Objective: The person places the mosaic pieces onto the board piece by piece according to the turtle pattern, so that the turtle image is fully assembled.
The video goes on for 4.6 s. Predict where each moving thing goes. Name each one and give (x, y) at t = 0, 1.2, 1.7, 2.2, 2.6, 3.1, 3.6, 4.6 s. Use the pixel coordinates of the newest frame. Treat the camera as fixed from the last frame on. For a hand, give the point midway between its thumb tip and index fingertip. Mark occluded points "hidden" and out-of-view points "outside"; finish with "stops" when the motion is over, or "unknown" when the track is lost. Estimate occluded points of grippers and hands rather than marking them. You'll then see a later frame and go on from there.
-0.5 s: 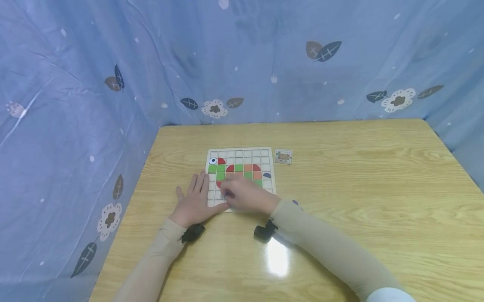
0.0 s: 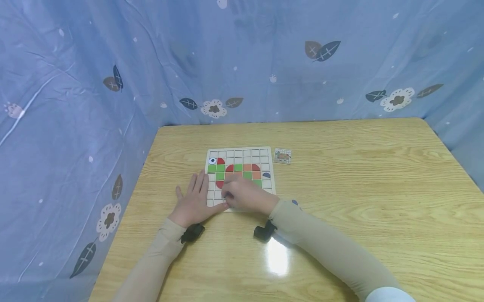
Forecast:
blue semicircle mosaic piece: (295, 202) (295, 202) (295, 202) (295, 202) (295, 204) (295, 204) (295, 203) (251, 194)
right hand: (225, 199) (234, 192) (271, 193) (294, 201) (299, 208) (294, 209) (295, 208) (254, 194)

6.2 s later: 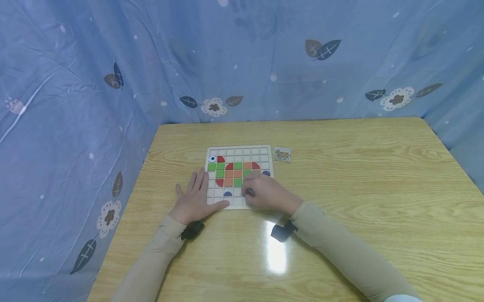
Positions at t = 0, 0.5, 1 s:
right hand: (246, 197) (245, 196) (253, 167)

